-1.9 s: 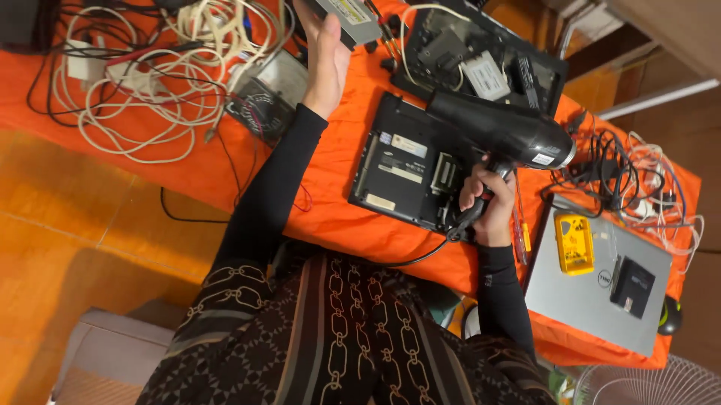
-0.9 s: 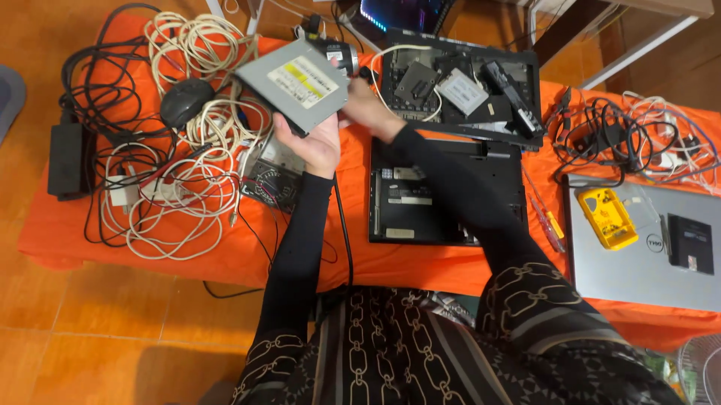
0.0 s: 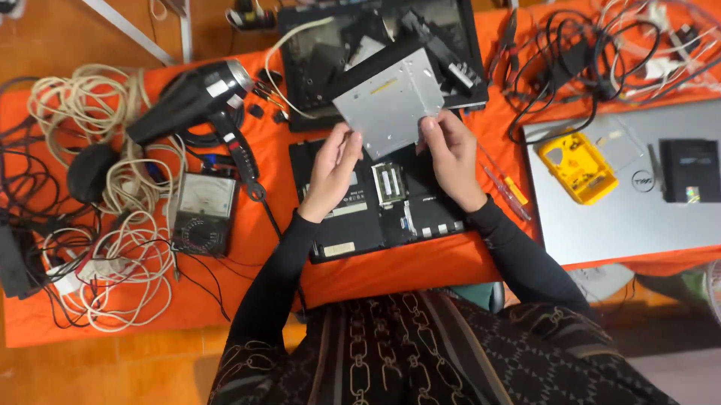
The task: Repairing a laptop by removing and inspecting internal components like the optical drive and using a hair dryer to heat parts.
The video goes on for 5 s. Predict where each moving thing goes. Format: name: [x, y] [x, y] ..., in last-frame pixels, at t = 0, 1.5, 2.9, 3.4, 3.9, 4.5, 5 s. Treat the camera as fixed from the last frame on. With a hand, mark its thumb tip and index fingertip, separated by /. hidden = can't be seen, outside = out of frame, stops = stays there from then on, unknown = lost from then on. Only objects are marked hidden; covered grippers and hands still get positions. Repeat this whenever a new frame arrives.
silver optical drive with yellow label: [389, 101] [385, 110] [351, 102] [349, 132] [343, 138] stops
left hand: [358, 139]/[366, 134] [364, 154]/[364, 126] [334, 137]/[329, 107] [343, 169]/[361, 108] [295, 144]/[360, 115] [289, 144]/[365, 112] [298, 146]/[369, 119]
right hand: [425, 124]/[422, 134] [435, 121]/[418, 131] [416, 218]/[425, 228] [382, 167]/[371, 147] [385, 178]/[389, 134] [386, 183]/[389, 141] [386, 186]/[389, 144]

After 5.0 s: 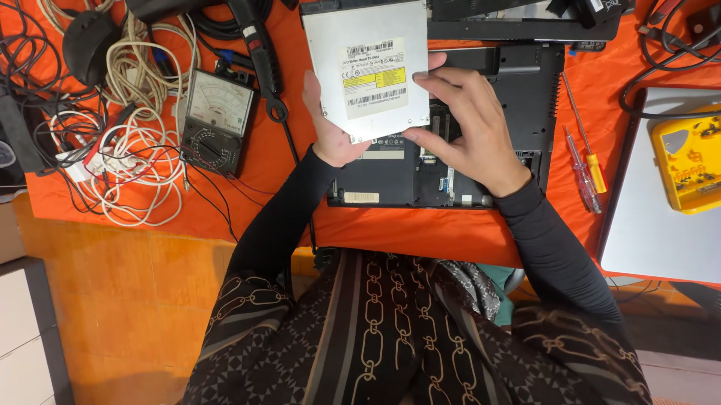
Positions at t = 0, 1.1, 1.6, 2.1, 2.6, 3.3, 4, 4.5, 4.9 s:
silver optical drive with yellow label: [368, 68] [452, 44] [446, 45] [448, 45] [445, 43] [406, 37] [392, 24] [376, 26] [363, 24]
yellow and red screwdriver: [585, 141] [585, 141] [585, 141] [585, 141] [585, 141] [605, 131] outside outside outside
left hand: [300, 65]/[402, 40] [407, 91]/[419, 67] [403, 80]/[415, 60] [399, 82]/[408, 66] [409, 87]/[420, 61] [388, 57]/[404, 26] [390, 70]/[407, 40] [391, 77]/[394, 32] [381, 71]/[388, 32]
right hand: [406, 136]/[421, 81] [521, 50]/[508, 15] [515, 55]/[490, 33] [514, 58]/[494, 37] [511, 52]/[492, 31] [618, 174]/[630, 161] outside outside outside

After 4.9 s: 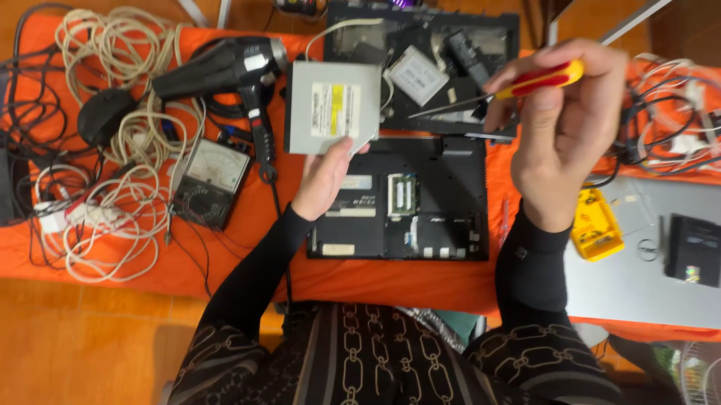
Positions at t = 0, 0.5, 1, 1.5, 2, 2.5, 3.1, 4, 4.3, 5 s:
silver optical drive with yellow label: [333, 108] [341, 110] [345, 111] [347, 113] [351, 115] [347, 116] [346, 115] [343, 115] [343, 117] [348, 119]
yellow and red screwdriver: [498, 94] [466, 108] [455, 108] [449, 107] [430, 121] [404, 136] [395, 140] [416, 135] [416, 139] hidden
left hand: [347, 140]/[351, 115] [352, 145]/[348, 120] [358, 146]/[357, 119] [359, 147]/[365, 127] [360, 147]/[363, 127] [355, 134]/[365, 133] [347, 132]/[356, 128] [347, 136]/[350, 118] stops
right hand: [549, 85]/[553, 72] [501, 103]/[505, 91] [487, 95]/[489, 88] [481, 97]/[479, 86] [444, 122]/[463, 97] [387, 144]/[394, 128] [401, 132]/[394, 132] [403, 146]/[397, 120] [404, 147]/[392, 126] [404, 165]/[395, 145]

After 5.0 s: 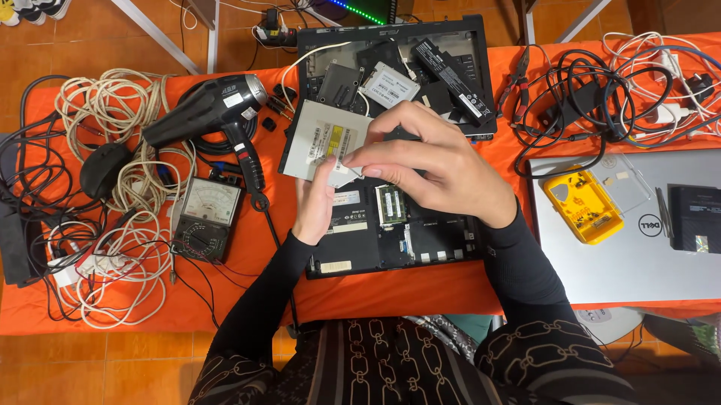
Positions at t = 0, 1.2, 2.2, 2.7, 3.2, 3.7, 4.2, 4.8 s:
yellow and red screwdriver: hidden hidden [371, 162] [373, 154] [375, 147] [373, 159] [373, 163] hidden
right hand: [370, 178]/[357, 161] [364, 193]/[346, 168] [364, 181]/[355, 149] [368, 171]/[352, 147] [378, 170]/[348, 152] [367, 180]/[352, 142] [370, 178]/[356, 150] [369, 179]/[353, 150]

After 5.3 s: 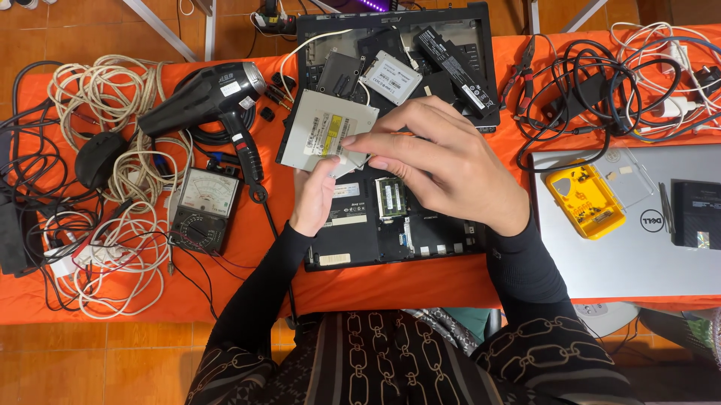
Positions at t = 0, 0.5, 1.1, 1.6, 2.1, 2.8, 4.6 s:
yellow and red screwdriver: hidden hidden [380, 147] [377, 147] [385, 130] [378, 146] [379, 149]

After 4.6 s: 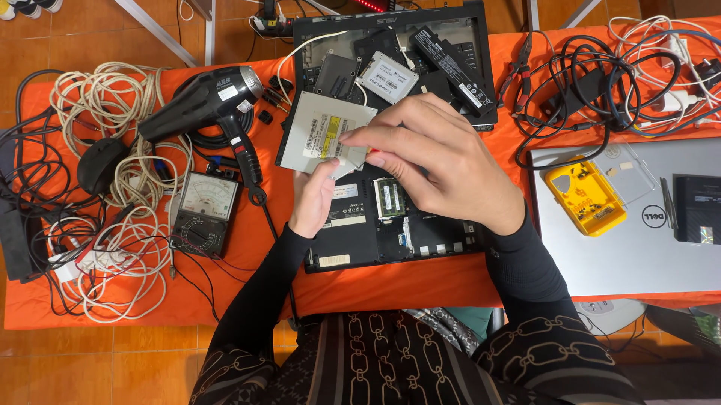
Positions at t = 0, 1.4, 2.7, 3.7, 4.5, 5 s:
right hand: [368, 160]/[352, 139] [366, 160]/[348, 130] stops

